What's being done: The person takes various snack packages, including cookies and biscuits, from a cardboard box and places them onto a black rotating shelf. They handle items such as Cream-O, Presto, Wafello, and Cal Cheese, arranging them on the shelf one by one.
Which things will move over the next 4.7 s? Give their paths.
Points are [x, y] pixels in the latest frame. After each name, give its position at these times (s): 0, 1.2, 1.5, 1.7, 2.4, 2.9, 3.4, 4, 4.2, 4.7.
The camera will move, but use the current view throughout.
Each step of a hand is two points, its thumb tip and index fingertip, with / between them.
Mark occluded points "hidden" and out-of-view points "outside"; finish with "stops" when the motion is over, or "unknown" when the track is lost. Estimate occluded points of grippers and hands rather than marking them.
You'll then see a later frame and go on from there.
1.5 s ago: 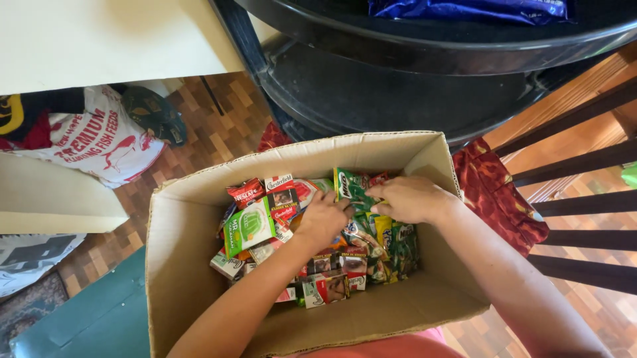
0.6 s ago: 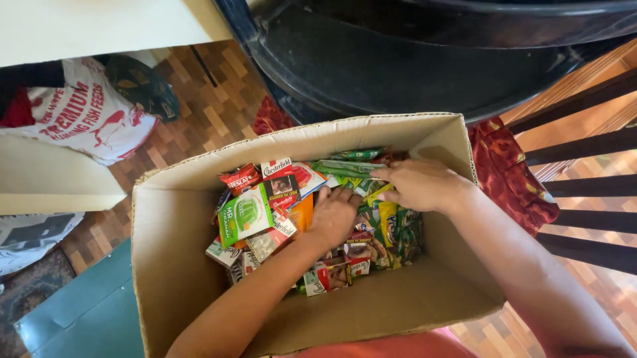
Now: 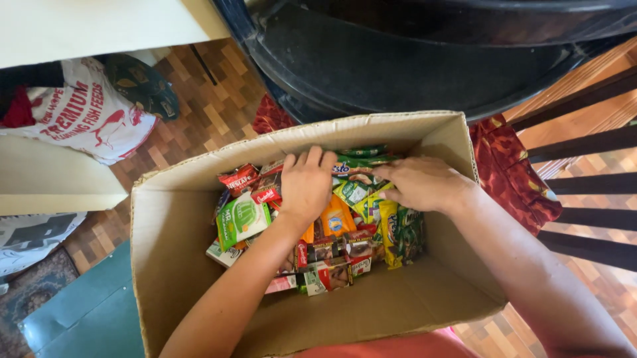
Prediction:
green Presto cookie pack: [356, 169] [364, 180] [372, 179] [373, 182] [378, 175] [371, 191] [373, 210] [335, 180] [333, 177] [388, 203]
left hand: [324, 174]/[332, 161] [363, 175]/[354, 162] [349, 173]/[358, 181] [356, 186]/[366, 184] [354, 186]/[366, 175] [356, 194]/[361, 186] [358, 194]/[365, 196] [309, 183]/[319, 164] [245, 185]/[290, 158] [372, 211]/[382, 203]
right hand: [383, 196]/[374, 174] [369, 205]/[366, 176] [378, 183]/[375, 187] [388, 175]/[372, 180] [395, 175]/[378, 166] [388, 185]/[372, 175] [388, 188]/[375, 185] [356, 213]/[364, 178] [382, 192]/[393, 156] [437, 157]/[425, 142]

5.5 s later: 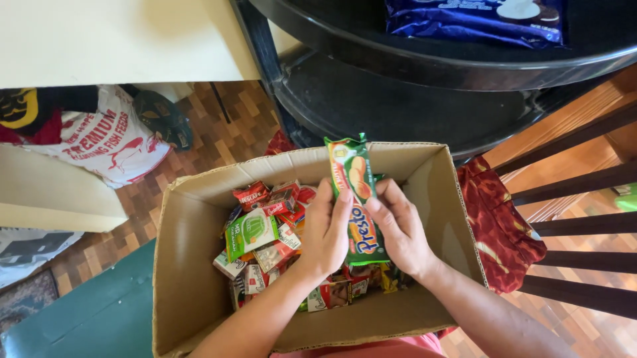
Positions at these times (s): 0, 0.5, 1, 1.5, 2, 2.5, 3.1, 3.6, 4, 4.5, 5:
green Presto cookie pack: [356, 202] [369, 207] [374, 227] [392, 209] [369, 175] [370, 183] [378, 175] [387, 151] [428, 96] [441, 15] outside
left hand: [346, 190]/[357, 190] [358, 192]/[368, 185] [370, 204]/[371, 204] [380, 242]/[379, 215] [313, 182]/[318, 174] [326, 186]/[311, 157] [342, 195]/[324, 172] [344, 180]/[323, 164] [375, 128]/[370, 101] [386, 42]/[391, 13] [388, 26]/[386, 9]
right hand: [372, 202]/[367, 205] [382, 196]/[372, 196] [398, 187]/[389, 182] [443, 178]/[428, 182] [440, 182]/[424, 169] [420, 181]/[424, 164] [422, 188]/[448, 168] [437, 185]/[465, 154] [482, 138]/[514, 111] [507, 60]/[529, 30] [514, 30]/[535, 1]

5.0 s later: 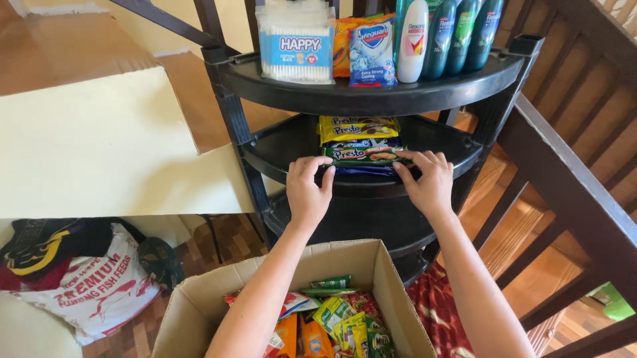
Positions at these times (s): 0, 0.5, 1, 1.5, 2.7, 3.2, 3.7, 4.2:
green Presto cookie pack: [328, 292] [328, 292] [328, 292] [328, 292] [328, 292] [328, 292] [328, 292] [325, 307]
left hand: [332, 168]/[329, 161] [361, 191]/[354, 166] [363, 191]/[351, 164] [371, 195]/[351, 163] [375, 195]/[356, 159] [324, 264]/[324, 255] [307, 319]/[304, 312] [303, 303]/[301, 304]
right hand: [395, 165]/[399, 153] [385, 174]/[384, 161] [379, 178]/[382, 161] [380, 175]/[383, 161] [384, 174]/[389, 153] [356, 230]/[355, 220] [345, 311]/[351, 305] [350, 314]/[352, 317]

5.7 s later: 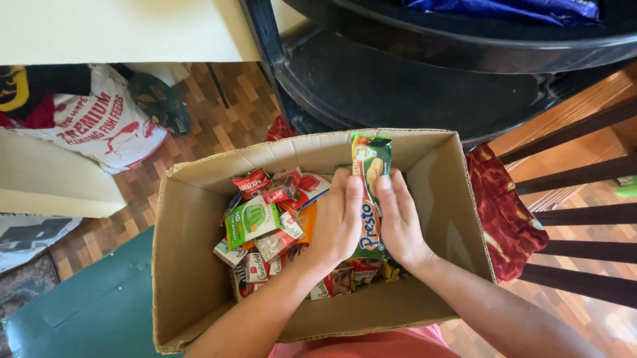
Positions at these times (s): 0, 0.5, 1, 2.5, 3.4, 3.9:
green Presto cookie pack: [369, 196] [369, 206] [373, 220] [380, 197] [374, 223] [367, 212]
left hand: [356, 176]/[363, 182] [359, 178]/[360, 191] [363, 178]/[373, 181] [360, 184]/[367, 190] [372, 195]/[371, 200] [346, 180]/[361, 197]
right hand: [386, 178]/[369, 178] [382, 186]/[371, 185] [385, 181]/[369, 174] [394, 184]/[381, 185] [386, 191]/[373, 192] [382, 190]/[374, 187]

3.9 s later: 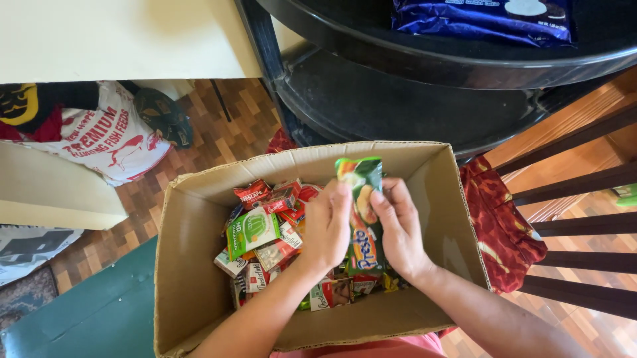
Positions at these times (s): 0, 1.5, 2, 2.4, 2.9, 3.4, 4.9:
green Presto cookie pack: [362, 214] [394, 173] [407, 165] [432, 143] [467, 46] outside outside
left hand: [342, 184]/[357, 201] [365, 202]/[351, 170] [365, 186]/[352, 166] [379, 164]/[361, 149] [384, 58]/[384, 39] [393, 5]/outside [438, 88]/[434, 20]
right hand: [377, 194]/[370, 192] [433, 175]/[461, 146] [443, 183]/[463, 150] [469, 163]/[493, 130] [497, 76]/[533, 39] [510, 27]/outside [462, 80]/[497, 28]

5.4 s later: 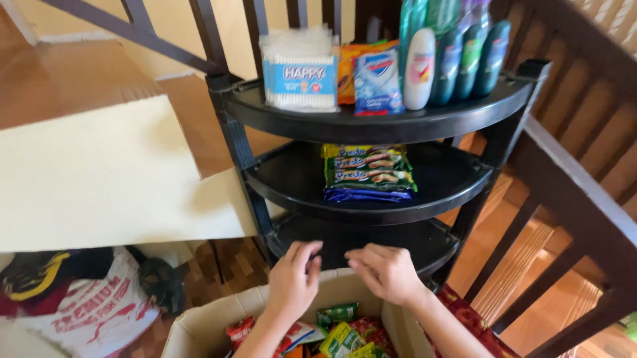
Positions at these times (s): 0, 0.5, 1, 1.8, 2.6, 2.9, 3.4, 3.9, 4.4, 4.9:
brown Wafello wafer pack: hidden hidden hidden hidden [349, 315] [338, 314] [346, 314] [332, 332] [340, 322] [341, 321]
left hand: [318, 259]/[319, 246] [265, 334]/[267, 326] outside outside/[315, 336] [321, 320]/[310, 285] [314, 307]/[315, 290] [327, 320]/[325, 295] [311, 303]/[302, 273] [328, 332]/[333, 316] [331, 330]/[335, 314]
right hand: [355, 261]/[352, 253] [328, 344]/[324, 327] outside [335, 357]/outside [388, 297]/[373, 290] [369, 304]/[364, 297] [374, 296]/[366, 292] [356, 320]/[343, 319] [352, 338]/[344, 315] [350, 341]/[345, 311]

